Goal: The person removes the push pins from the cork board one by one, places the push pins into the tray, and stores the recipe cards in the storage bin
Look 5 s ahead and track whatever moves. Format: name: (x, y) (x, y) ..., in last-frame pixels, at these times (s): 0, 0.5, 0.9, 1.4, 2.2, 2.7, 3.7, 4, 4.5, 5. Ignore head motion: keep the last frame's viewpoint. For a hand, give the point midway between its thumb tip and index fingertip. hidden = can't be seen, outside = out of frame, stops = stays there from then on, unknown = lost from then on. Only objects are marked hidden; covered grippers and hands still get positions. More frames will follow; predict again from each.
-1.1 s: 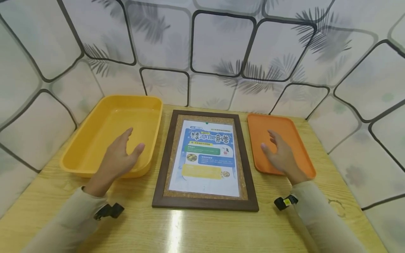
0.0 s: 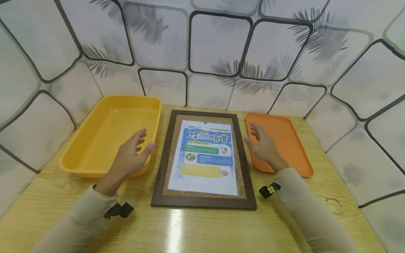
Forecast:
left hand: (150, 137) (157, 138) (164, 141) (167, 142) (175, 144) (176, 146) stops
right hand: (246, 130) (238, 128) (233, 126) (228, 123) (222, 121) (218, 121) (212, 121) (210, 121) (207, 121) (206, 122)

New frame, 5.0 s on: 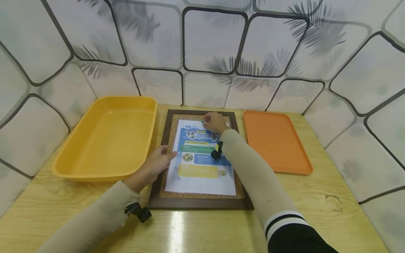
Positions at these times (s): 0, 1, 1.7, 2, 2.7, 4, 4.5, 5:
left hand: (172, 149) (172, 154) (173, 157) (174, 160) stops

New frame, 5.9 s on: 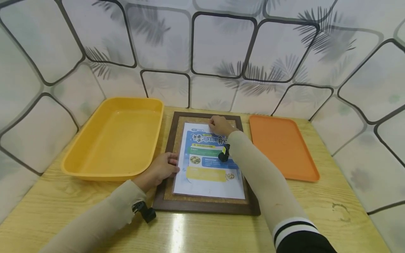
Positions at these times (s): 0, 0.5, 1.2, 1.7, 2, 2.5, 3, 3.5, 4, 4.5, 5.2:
blue and white laminated recipe card: (209, 158) (209, 158) (210, 157) (210, 158) (210, 158) (210, 155) (210, 152) (208, 146) (205, 142) (200, 138) (189, 132)
left hand: (179, 162) (179, 162) (179, 160) (181, 160) (181, 160) (181, 157) (180, 154) (178, 149) (176, 144) (170, 139) (156, 134)
right hand: (210, 125) (211, 125) (215, 124) (219, 123) (222, 123) (226, 124) (229, 122) (233, 121) (237, 119) (242, 120) (249, 121)

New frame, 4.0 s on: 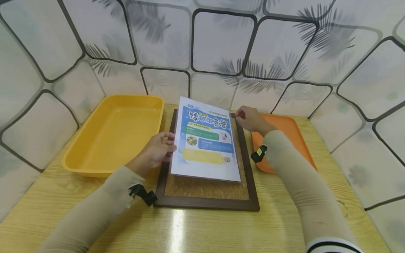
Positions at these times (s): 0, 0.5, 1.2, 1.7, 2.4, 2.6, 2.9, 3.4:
blue and white laminated recipe card: (205, 139) (200, 135) (189, 129) (180, 128) (166, 125) (163, 124) (157, 124) (151, 124)
left hand: (176, 141) (170, 136) (156, 131) (147, 129) (132, 130) (128, 130) (123, 129) (117, 130)
right hand: (237, 117) (242, 117) (248, 119) (252, 121) (260, 124) (262, 126) (264, 128) (267, 132)

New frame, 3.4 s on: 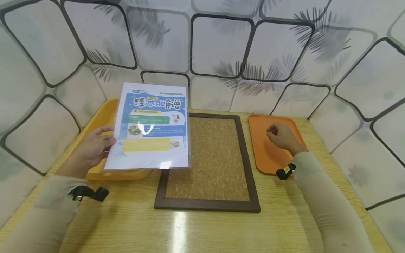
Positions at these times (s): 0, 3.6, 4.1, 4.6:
right hand: (267, 133) (271, 142) (273, 142) (275, 140)

